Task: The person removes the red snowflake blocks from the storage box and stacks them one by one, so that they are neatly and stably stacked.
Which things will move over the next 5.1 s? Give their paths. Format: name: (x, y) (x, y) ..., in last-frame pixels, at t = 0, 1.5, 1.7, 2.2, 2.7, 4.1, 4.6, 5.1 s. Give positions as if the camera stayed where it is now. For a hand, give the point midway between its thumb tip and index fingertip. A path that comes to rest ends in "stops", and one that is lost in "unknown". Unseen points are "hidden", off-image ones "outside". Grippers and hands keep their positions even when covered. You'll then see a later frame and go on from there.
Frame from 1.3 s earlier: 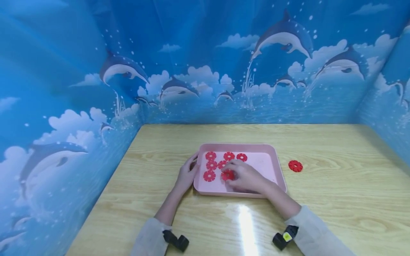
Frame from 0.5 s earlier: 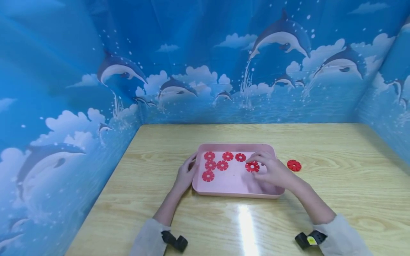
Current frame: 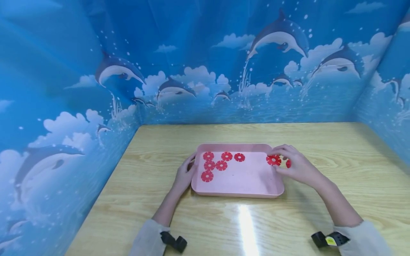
red snowflake block: (274, 160) (297, 164) (296, 164) (295, 164) stops
right hand: (271, 163) (294, 165) (294, 165) (292, 165) (292, 164) (291, 164) (288, 161) (253, 158)

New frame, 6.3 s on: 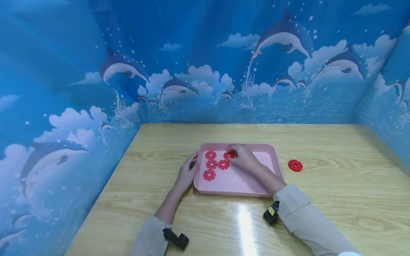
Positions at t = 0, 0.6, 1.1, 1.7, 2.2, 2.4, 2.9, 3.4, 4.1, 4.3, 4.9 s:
red snowflake block: (229, 156) (229, 155) (228, 156) (232, 155) (246, 153) (253, 154) (274, 156) (294, 157) (300, 162) stops
right hand: (227, 156) (227, 156) (226, 157) (229, 156) (244, 155) (251, 155) (273, 157) (293, 158) (299, 162) stops

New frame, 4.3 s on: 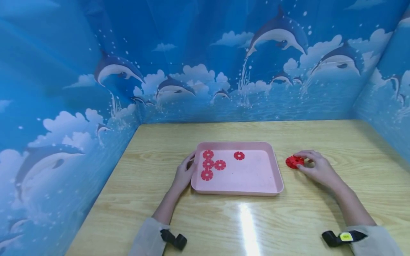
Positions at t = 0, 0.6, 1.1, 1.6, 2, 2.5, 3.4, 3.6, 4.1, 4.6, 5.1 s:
right hand: (296, 161) (294, 162) (294, 161) (293, 161) (293, 161) (293, 161) (293, 161) (293, 161) (293, 161) (283, 155) (237, 157)

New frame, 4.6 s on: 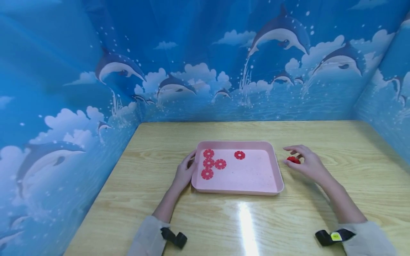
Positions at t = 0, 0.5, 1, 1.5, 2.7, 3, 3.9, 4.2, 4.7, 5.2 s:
red snowflake block: (220, 164) (220, 164) (220, 164) (220, 164) (238, 160) (251, 160) (283, 155) (293, 154) (297, 157) (297, 160)
right hand: (284, 155) (238, 156) (218, 164) (219, 166) (236, 163) (249, 162) (283, 158) (292, 156) (297, 159) (297, 162)

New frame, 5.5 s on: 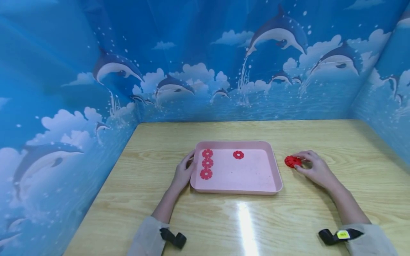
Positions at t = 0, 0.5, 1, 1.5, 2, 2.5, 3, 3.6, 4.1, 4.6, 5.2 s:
right hand: (294, 162) (293, 162) (293, 161) (293, 161) (292, 162) (292, 162) (291, 162) (291, 160) (263, 159) (221, 167) (205, 175)

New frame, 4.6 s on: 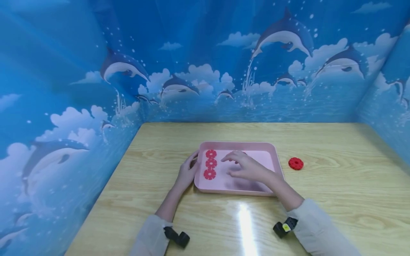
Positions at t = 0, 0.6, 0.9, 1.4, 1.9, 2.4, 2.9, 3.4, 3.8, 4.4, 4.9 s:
red snowflake block: (209, 174) (210, 174) (209, 174) (209, 174) (214, 173) (229, 169) (243, 166) (261, 161) (281, 157) (297, 156) (301, 159)
right hand: (225, 168) (209, 175) (209, 176) (208, 177) (212, 175) (226, 171) (242, 169) (261, 164) (279, 160) (296, 159) (300, 160)

